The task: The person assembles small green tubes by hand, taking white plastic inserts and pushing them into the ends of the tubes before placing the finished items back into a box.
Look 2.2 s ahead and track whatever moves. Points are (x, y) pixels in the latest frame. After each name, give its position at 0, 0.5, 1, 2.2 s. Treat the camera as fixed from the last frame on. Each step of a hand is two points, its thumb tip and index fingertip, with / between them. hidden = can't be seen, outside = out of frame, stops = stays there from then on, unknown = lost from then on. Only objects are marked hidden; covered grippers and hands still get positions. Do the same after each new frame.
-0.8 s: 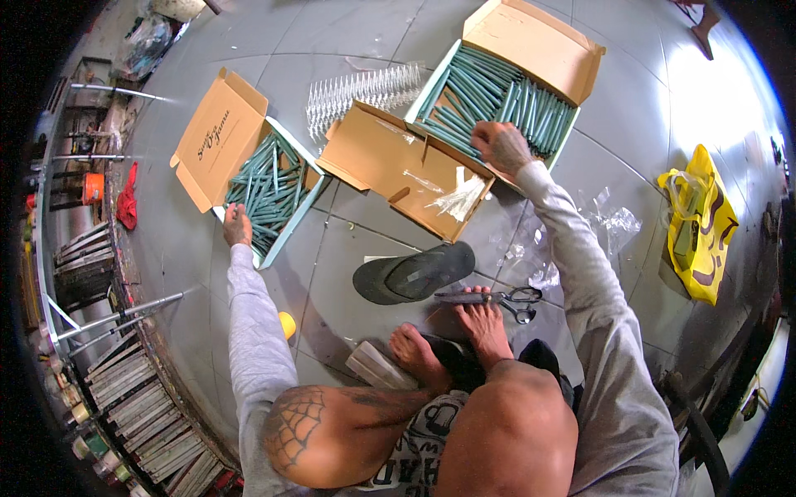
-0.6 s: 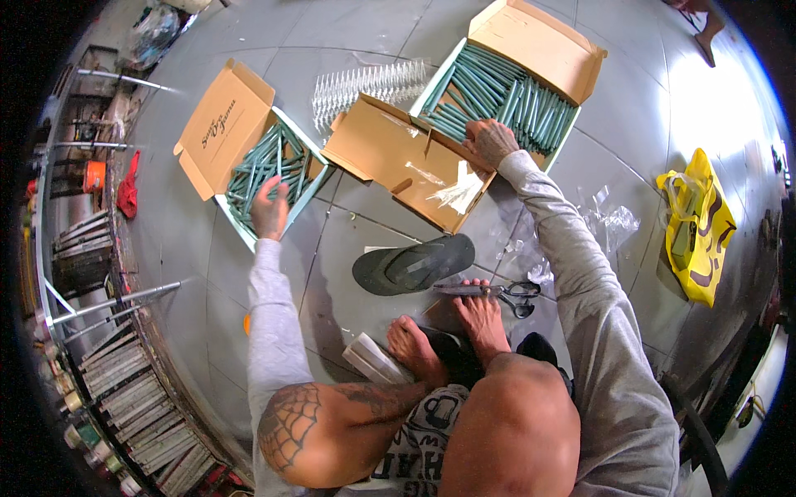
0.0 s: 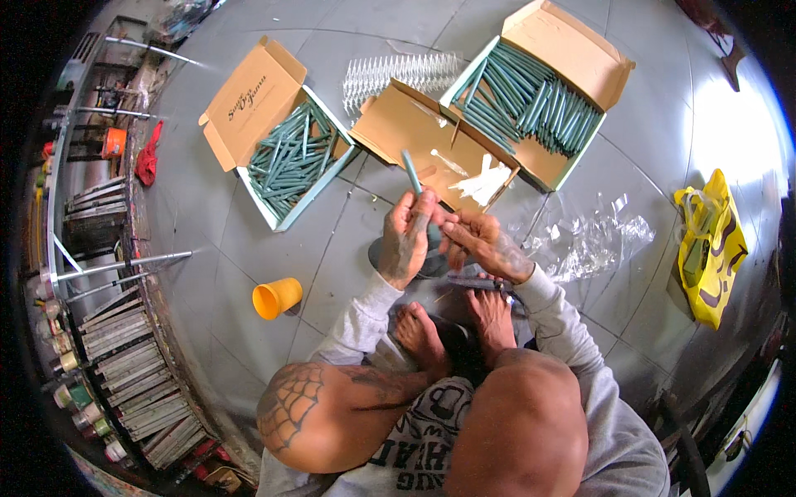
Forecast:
green tube: (419, 193) (443, 290) (422, 271) (392, 164)
left hand: (431, 195)/(441, 200) (424, 296)/(415, 321) (416, 281)/(409, 297) (427, 177)/(421, 170)
right hand: (449, 229)/(443, 216) (464, 299)/(473, 276) (448, 271)/(453, 260) (464, 157)/(460, 159)

